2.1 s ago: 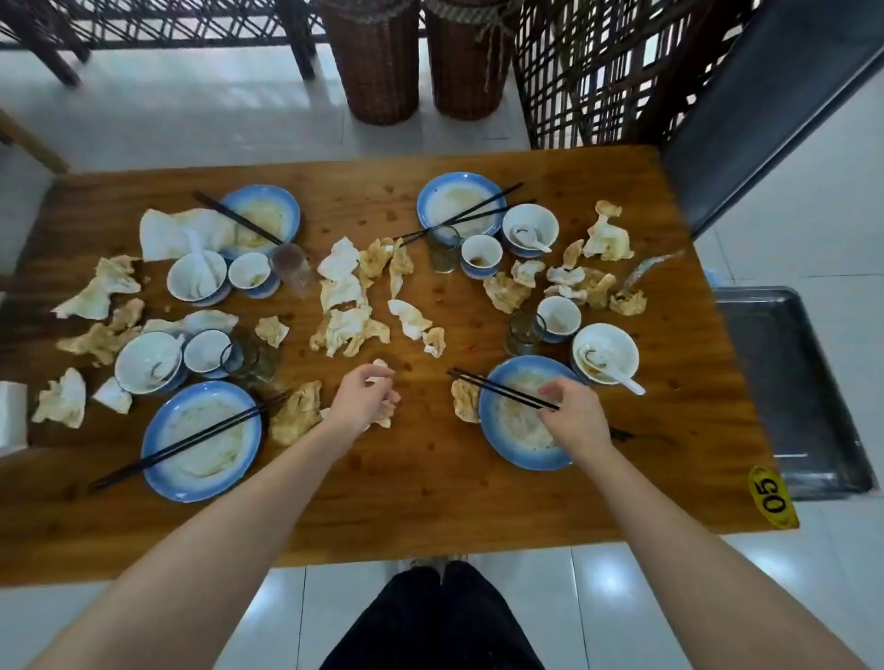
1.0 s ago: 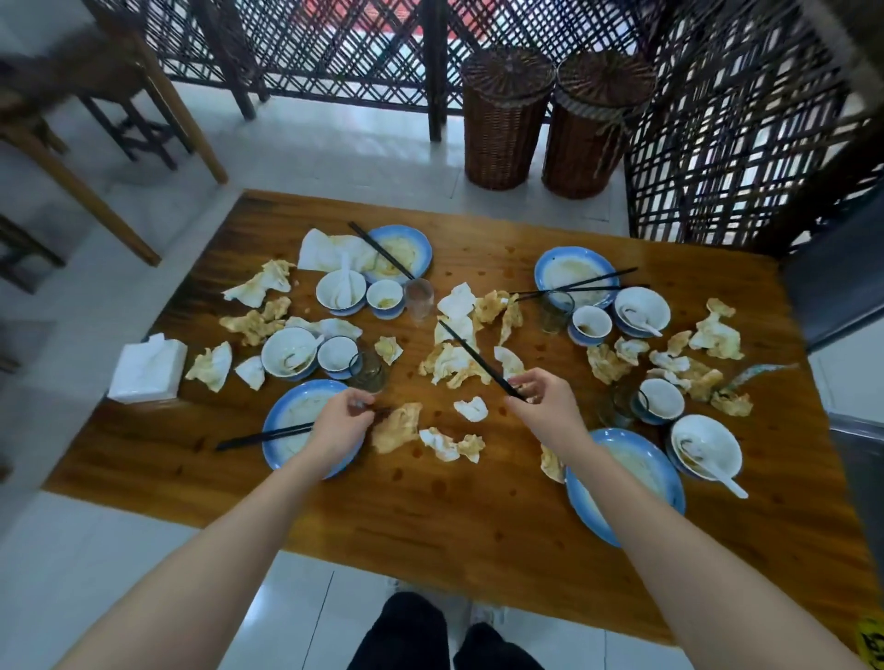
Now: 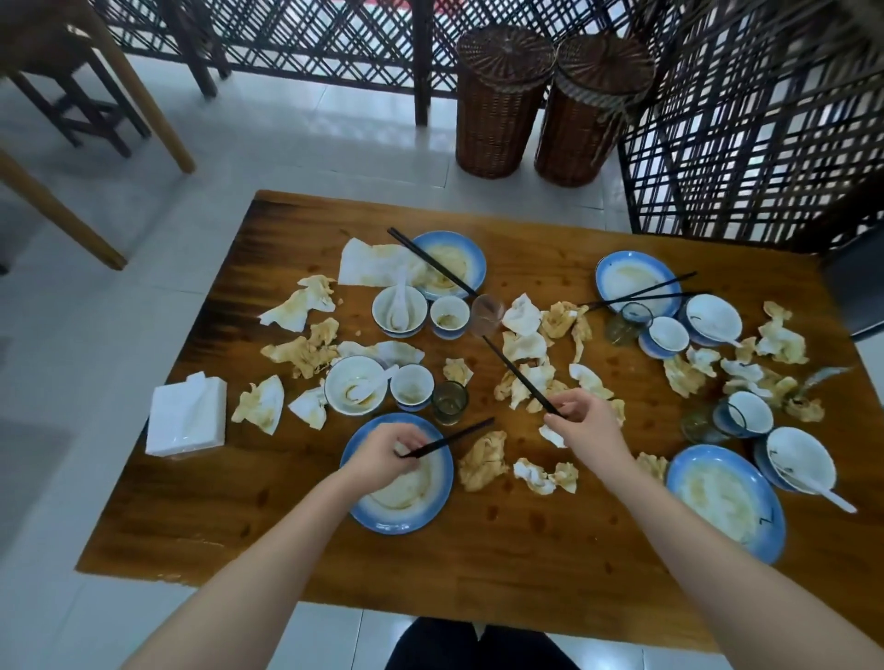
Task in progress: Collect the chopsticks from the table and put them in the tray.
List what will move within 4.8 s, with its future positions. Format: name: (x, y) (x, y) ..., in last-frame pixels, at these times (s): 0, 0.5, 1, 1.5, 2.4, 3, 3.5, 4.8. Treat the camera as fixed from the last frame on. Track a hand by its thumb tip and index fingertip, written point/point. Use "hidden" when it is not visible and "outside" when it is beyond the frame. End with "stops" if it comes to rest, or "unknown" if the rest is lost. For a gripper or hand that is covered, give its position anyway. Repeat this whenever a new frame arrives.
pair of black chopsticks: (525, 381) (555, 320) (606, 302) (616, 307) (644, 319) (696, 285) (643, 280) (720, 314)
pair of black chopsticks: (431, 446) (464, 284) (446, 257) (448, 259) (486, 235) (556, 290) (563, 300) (574, 359)
pair of black chopsticks: (435, 264) (435, 264) (435, 264) (443, 268) (470, 237) (536, 293) (542, 306) (547, 355)
pair of black chopsticks: (634, 297) (634, 297) (634, 297) (634, 297) (634, 297) (634, 297) (637, 297) (726, 313)
left hand: (417, 462)/(430, 448) (447, 309)/(451, 296) (451, 277)/(463, 263) (454, 275)/(457, 277) (499, 211)/(506, 220) (578, 275)/(572, 274) (585, 290)/(571, 281) (587, 323)/(581, 318)
right hand: (543, 413)/(545, 401) (567, 352)/(571, 340) (615, 337)/(619, 325) (625, 341)/(629, 327) (652, 354)/(659, 343) (701, 314)/(709, 302) (661, 302)/(654, 284) (713, 296)/(692, 305)

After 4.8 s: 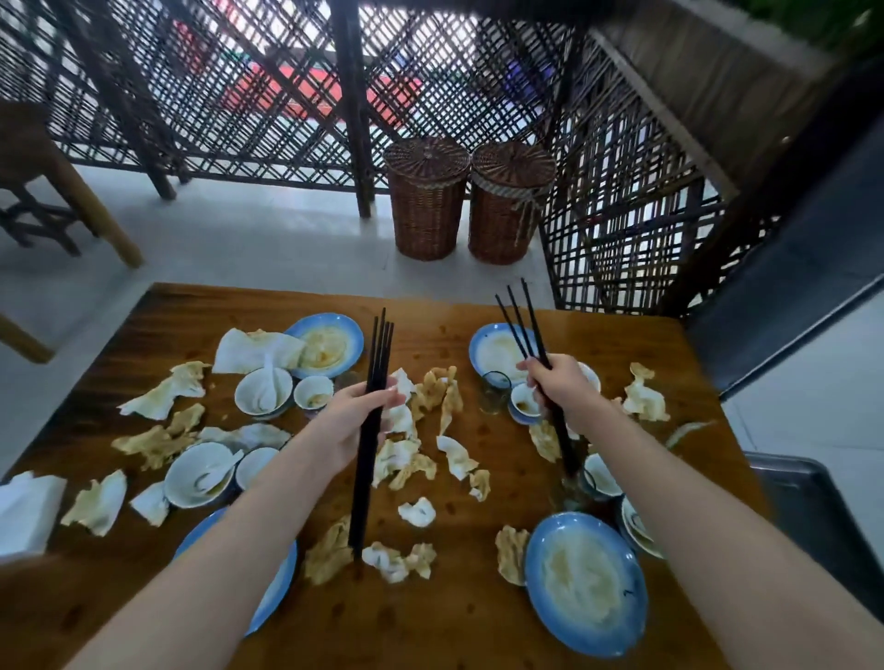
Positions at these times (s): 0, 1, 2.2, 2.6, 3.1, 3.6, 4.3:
pair of black chopsticks: (540, 377) outside outside outside outside (867, 581) (877, 572)
pair of black chopsticks: (370, 431) outside outside outside (879, 520) (843, 538) (868, 557)
pair of black chopsticks: (369, 428) (716, 645) outside outside (870, 520) (838, 538) (866, 556)
pair of black chopsticks: (547, 376) outside outside outside outside (868, 582) outside
left hand: (398, 394)/(400, 389) (717, 574)/(720, 577) outside (883, 502)/outside (841, 506)/(843, 501) (820, 529)/(817, 523) (841, 546)/(844, 539)
right hand: (530, 361)/(518, 370) outside outside outside outside (872, 586)/(857, 569) outside

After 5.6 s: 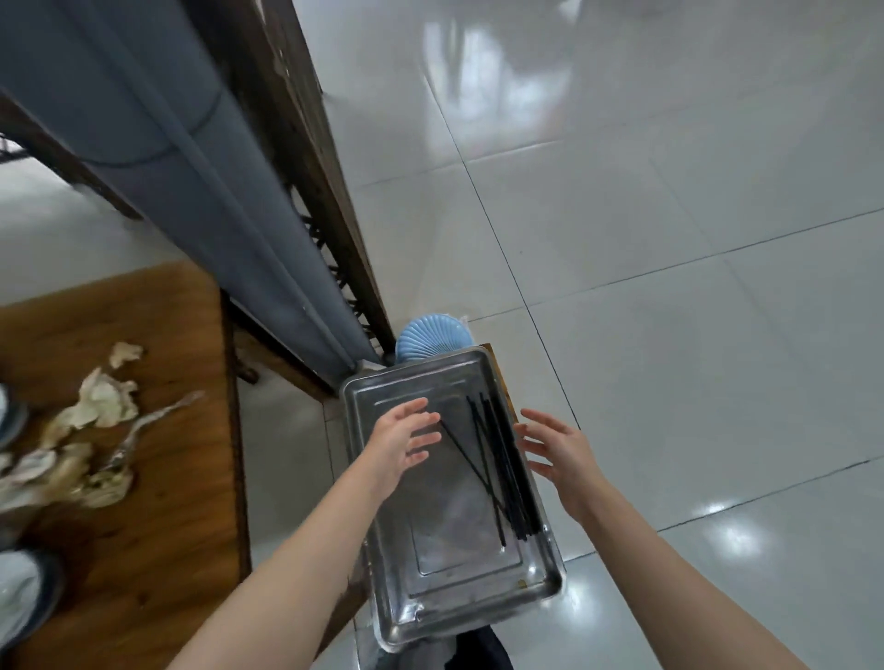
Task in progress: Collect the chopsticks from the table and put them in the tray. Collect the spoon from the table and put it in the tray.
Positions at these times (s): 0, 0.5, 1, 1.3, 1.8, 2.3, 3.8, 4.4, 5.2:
white ceramic spoon: (9, 620) (9, 620) (9, 620) (9, 620) (9, 620) outside outside outside outside
left hand: (429, 418)/(429, 404) (212, 473)/(227, 445) outside outside outside outside outside outside outside
right hand: (521, 430)/(516, 416) (360, 442)/(371, 417) (51, 601)/(64, 570) outside outside outside outside outside outside

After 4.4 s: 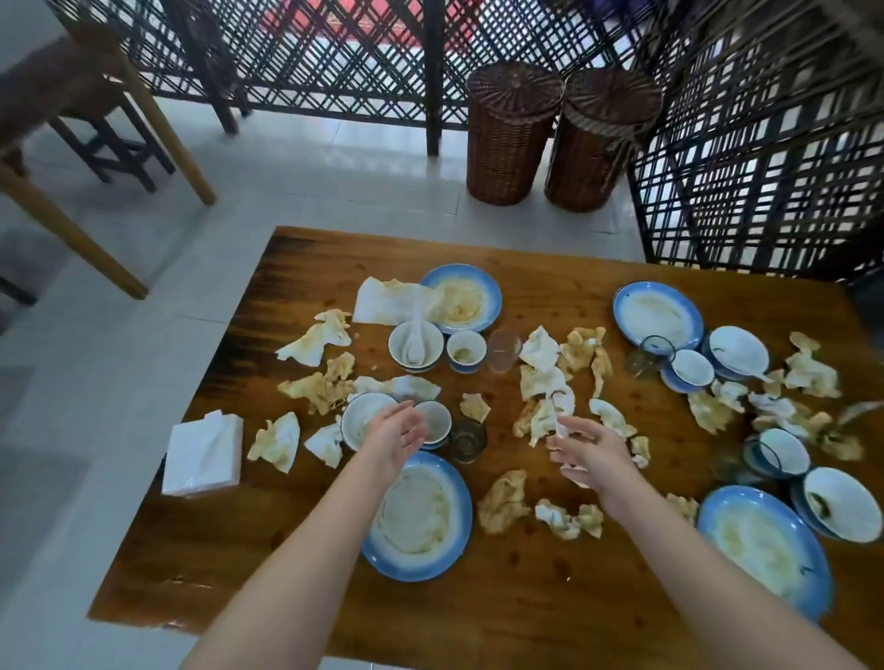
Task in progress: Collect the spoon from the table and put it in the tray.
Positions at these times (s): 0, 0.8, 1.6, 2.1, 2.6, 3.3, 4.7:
white ceramic spoon: (561, 413) (755, 539) outside outside outside outside outside
white ceramic spoon: (391, 414) (586, 464) outside outside outside outside outside
left hand: (413, 412)/(415, 407) (612, 506)/(598, 474) outside outside outside outside outside
right hand: (551, 440)/(557, 421) (760, 592)/(758, 569) outside outside outside outside outside

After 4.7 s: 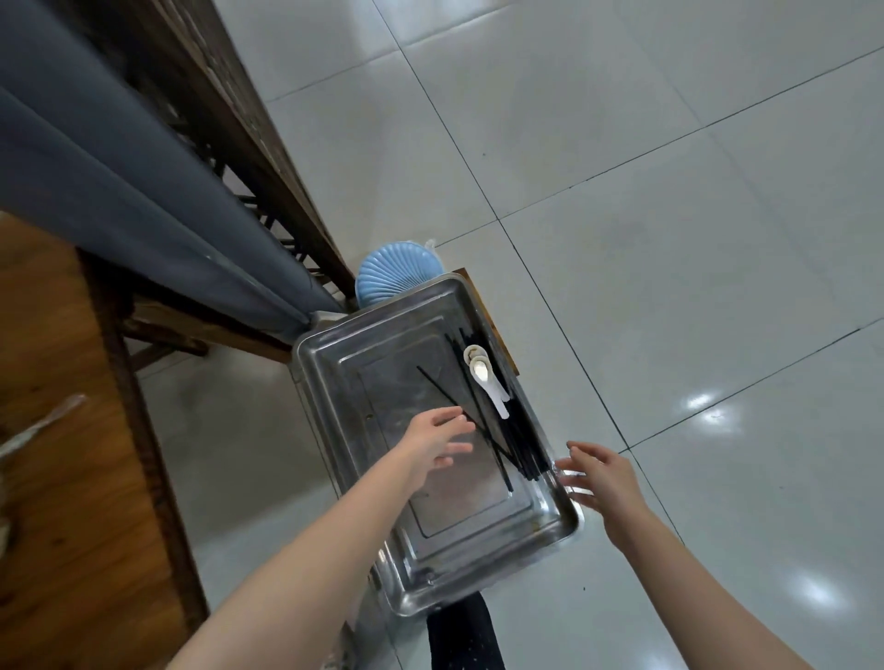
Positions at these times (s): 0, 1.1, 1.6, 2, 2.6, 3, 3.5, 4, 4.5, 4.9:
left hand: (466, 417)/(461, 411) outside outside outside outside outside outside outside outside outside
right hand: (572, 454)/(566, 447) outside outside outside outside outside outside outside outside outside

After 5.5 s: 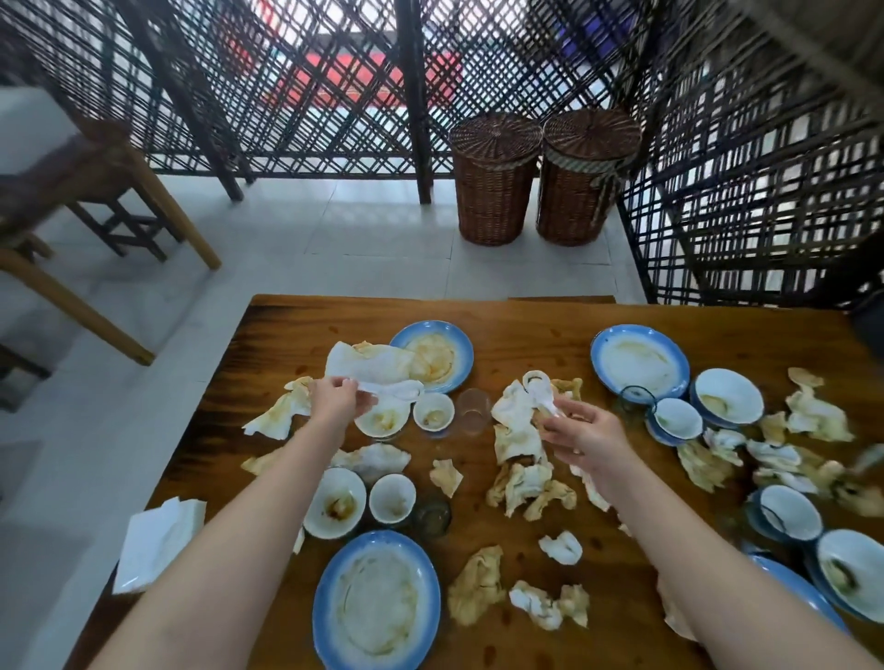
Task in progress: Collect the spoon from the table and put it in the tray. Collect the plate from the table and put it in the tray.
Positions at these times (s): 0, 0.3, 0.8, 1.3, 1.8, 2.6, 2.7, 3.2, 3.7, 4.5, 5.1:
white ceramic spoon: (543, 394) (671, 464) outside outside outside outside outside outside stops
white ceramic spoon: (391, 391) (498, 434) (808, 535) outside outside outside outside outside outside stops
left hand: (351, 382)/(351, 381) (464, 446)/(474, 438) (812, 572)/(797, 557) outside outside outside outside outside outside outside outside
right hand: (549, 416)/(552, 403) (693, 506)/(694, 488) outside outside outside outside outside outside outside outside outside

